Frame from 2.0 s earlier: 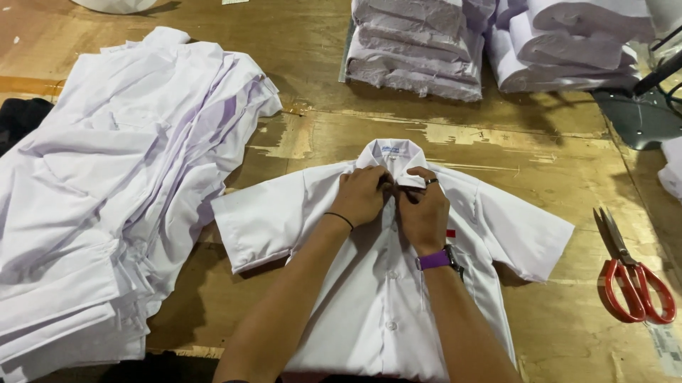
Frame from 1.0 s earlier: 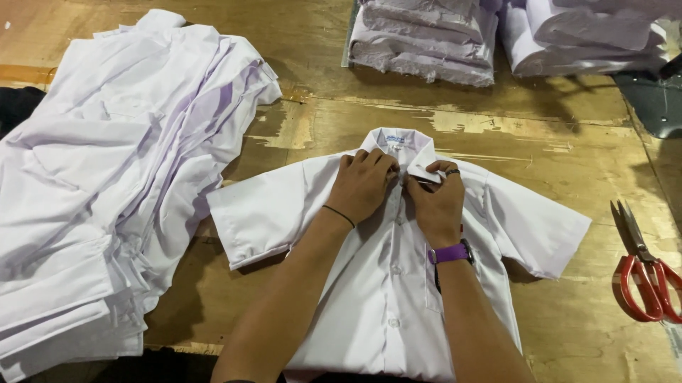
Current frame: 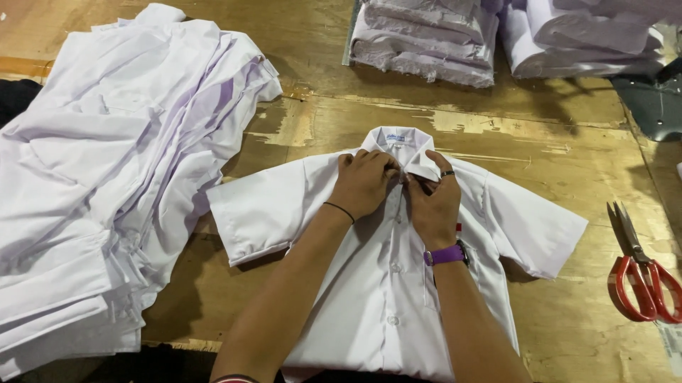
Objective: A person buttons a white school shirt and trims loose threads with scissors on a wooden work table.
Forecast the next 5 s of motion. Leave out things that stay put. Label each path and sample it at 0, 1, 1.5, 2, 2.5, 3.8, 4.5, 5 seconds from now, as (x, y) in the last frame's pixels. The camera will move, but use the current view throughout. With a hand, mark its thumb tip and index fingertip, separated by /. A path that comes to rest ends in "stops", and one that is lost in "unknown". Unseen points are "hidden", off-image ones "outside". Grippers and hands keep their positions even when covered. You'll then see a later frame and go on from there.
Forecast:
red-handled scissors: (641, 261) (641, 261) (641, 261) (641, 261) (641, 261) (641, 261) (641, 261) (643, 282)
left hand: (392, 172)/(393, 172) (398, 183)/(400, 173) (395, 169)/(399, 168) (404, 175)/(411, 177) (399, 181)/(406, 188) (405, 173)/(403, 189) (404, 179)/(400, 195) (413, 181)/(407, 199)
right hand: (411, 180)/(427, 153) (416, 182)/(424, 164) (410, 174)/(445, 152) (411, 181)/(434, 152) (423, 175)/(422, 171) (408, 186)/(412, 195) (537, 208)/(531, 198) (626, 289)/(659, 285)

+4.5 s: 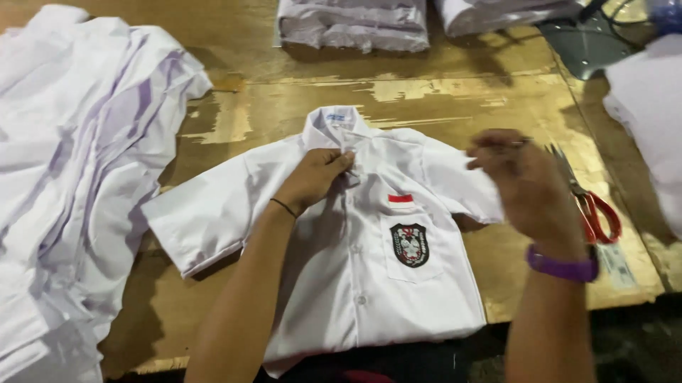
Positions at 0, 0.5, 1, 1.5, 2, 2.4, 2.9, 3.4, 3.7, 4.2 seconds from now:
red-handled scissors: (584, 199) (585, 212) (417, 269) (377, 246) (375, 242) (373, 242) (370, 244) (368, 246) (383, 254) (427, 234)
left hand: (351, 153)/(350, 169) (358, 154)/(355, 173) (357, 165)/(357, 176) (356, 170)/(353, 178) (352, 171)/(350, 178) (355, 172)/(351, 180) (354, 175)/(351, 182) (356, 174)/(347, 184) stops
right hand: (475, 160)/(469, 151) (572, 221)/(599, 212) (437, 301)/(431, 271) (393, 251)/(358, 243) (393, 244)/(356, 240) (385, 242)/(352, 242) (381, 245)/(350, 243) (377, 247)/(348, 243) (406, 253)/(362, 251) (436, 254)/(429, 226)

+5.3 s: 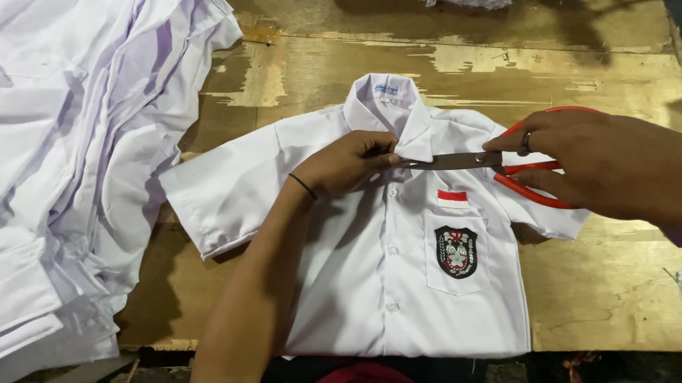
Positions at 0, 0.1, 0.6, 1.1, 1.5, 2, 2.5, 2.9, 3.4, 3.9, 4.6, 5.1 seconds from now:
red-handled scissors: (500, 160) (499, 157) (492, 158) (487, 163) (488, 159) (488, 156) (490, 179) (473, 234) (426, 256) (421, 253) (402, 255) (401, 256)
left hand: (401, 158)/(391, 171) (400, 157)/(392, 170) (401, 158)/(372, 164) (401, 160)/(375, 168) (398, 168)/(390, 160) (400, 171)/(394, 165) (397, 161)/(379, 169) (398, 158)/(382, 169) (398, 158)/(376, 169) (395, 161)/(388, 172) stops
right hand: (532, 171)/(496, 154) (533, 168)/(504, 160) (528, 170)/(505, 158) (517, 167)/(504, 169) (510, 173)/(483, 154) (511, 167)/(489, 158) (538, 205)/(490, 168) (473, 257)/(465, 222) (438, 252)/(405, 246) (434, 249)/(400, 246) (410, 254)/(387, 256) (409, 253)/(385, 268)

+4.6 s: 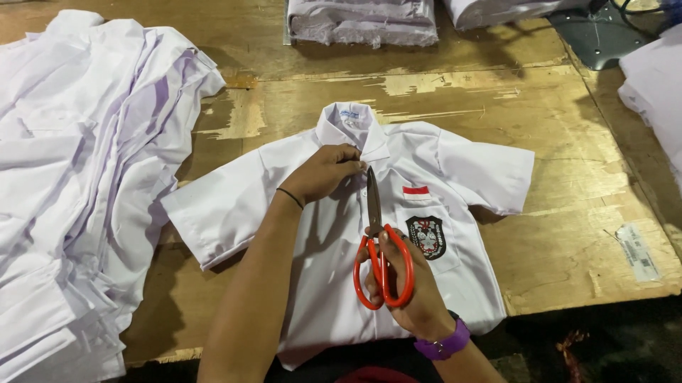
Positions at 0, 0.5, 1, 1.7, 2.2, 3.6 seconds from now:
red-handled scissors: (378, 237) (377, 238) (382, 240) (375, 240) (376, 242) (595, 226)
left hand: (363, 167)/(357, 176) (364, 166)/(360, 177) (364, 168)/(357, 176) (365, 162)/(358, 178) (367, 165)/(360, 181) (342, 162)/(368, 143)
right hand: (384, 234)/(367, 242) (383, 233)/(366, 251) (388, 235)/(368, 246) (382, 238)/(361, 241) (383, 240)/(364, 248) (589, 230)/(609, 241)

